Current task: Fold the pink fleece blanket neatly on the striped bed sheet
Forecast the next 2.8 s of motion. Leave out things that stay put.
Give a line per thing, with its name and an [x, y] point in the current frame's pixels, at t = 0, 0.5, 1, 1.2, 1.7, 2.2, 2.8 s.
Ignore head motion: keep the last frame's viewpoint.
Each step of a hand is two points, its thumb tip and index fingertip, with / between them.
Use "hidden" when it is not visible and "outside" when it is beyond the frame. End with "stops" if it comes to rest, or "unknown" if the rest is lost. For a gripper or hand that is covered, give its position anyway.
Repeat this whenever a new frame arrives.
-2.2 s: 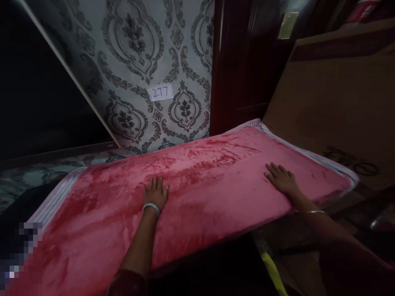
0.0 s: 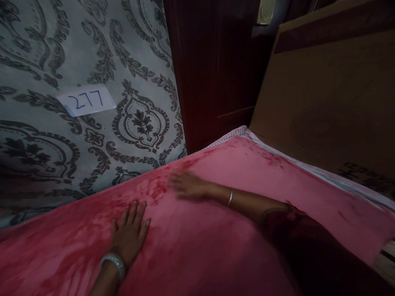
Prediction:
left hand: [144, 219]/[144, 204] [143, 222]/[143, 206] [146, 219]/[144, 204] [147, 214]/[145, 200] [158, 225]/[153, 205] [172, 261]/[167, 230] [50, 263]/[57, 246]

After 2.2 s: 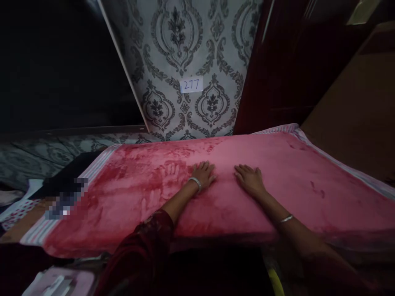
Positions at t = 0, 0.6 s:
left hand: [216, 176]/[213, 165] [159, 158]/[157, 155]
right hand: [235, 172]/[232, 166] [222, 171]/[218, 163]

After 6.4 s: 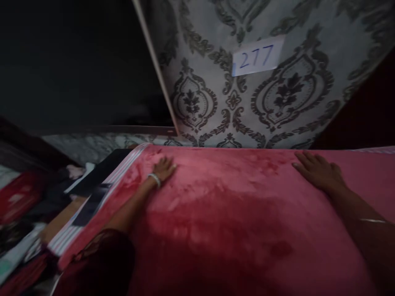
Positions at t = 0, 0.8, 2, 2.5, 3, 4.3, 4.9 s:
pink fleece blanket: [247, 218] [247, 218] [247, 218] [247, 218] [247, 218] [258, 233] [265, 224]
left hand: [177, 171]/[175, 162] [125, 200]/[129, 193] [136, 197]/[136, 185] [215, 226]/[210, 202] [171, 217]/[168, 197] [85, 255]/[85, 239] [114, 216]/[118, 212]
right hand: [293, 163]/[294, 155] [311, 244]/[300, 213] [310, 239]/[303, 214] [300, 235]/[295, 210] [271, 252]/[265, 223] [275, 252]/[268, 224] [329, 257]/[320, 252]

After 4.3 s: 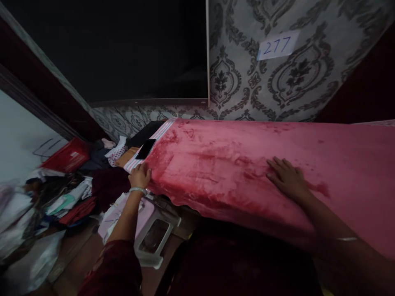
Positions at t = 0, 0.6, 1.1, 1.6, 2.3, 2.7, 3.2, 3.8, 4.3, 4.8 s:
pink fleece blanket: [259, 169] [265, 170] [264, 169] [268, 173] [266, 172] [267, 173] [263, 171] [265, 170] [263, 172] [256, 169]
left hand: [149, 169]/[145, 163] [163, 152]/[163, 152] [155, 147]/[154, 147] [158, 148]/[153, 143] [156, 142]/[157, 140] [152, 139]/[154, 135] [152, 141]/[154, 139] [154, 145]/[156, 145] [166, 142]/[167, 140] [216, 151]/[216, 154]
right hand: [269, 172]/[267, 161] [301, 168]/[297, 169] [285, 168]/[283, 168] [287, 167]/[283, 166] [287, 166]/[283, 165] [250, 165]/[251, 154] [228, 161]/[228, 157] [234, 154]/[231, 156] [235, 154]/[231, 156] [234, 151]/[230, 152]

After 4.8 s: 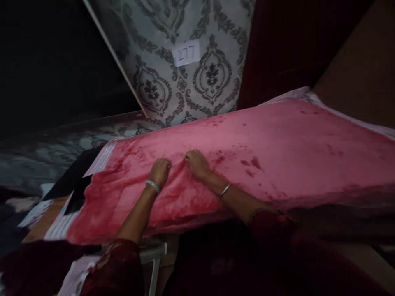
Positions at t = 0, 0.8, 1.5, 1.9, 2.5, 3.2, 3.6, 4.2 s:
pink fleece blanket: [213, 164] [200, 170] [205, 169] [206, 168] [205, 168] [198, 161] [197, 159] [202, 159]
left hand: [169, 165]/[171, 168] [172, 159]/[172, 162] [167, 159]/[166, 160] [166, 159]/[165, 161] [168, 160]/[165, 162] [167, 157]/[164, 165] stops
right hand: [186, 159]/[183, 161] [216, 153]/[213, 149] [239, 152]/[235, 148] [237, 153]/[234, 146] [242, 146]/[238, 147] [234, 154]/[237, 153] [249, 150]/[246, 150] [291, 139]/[286, 140]

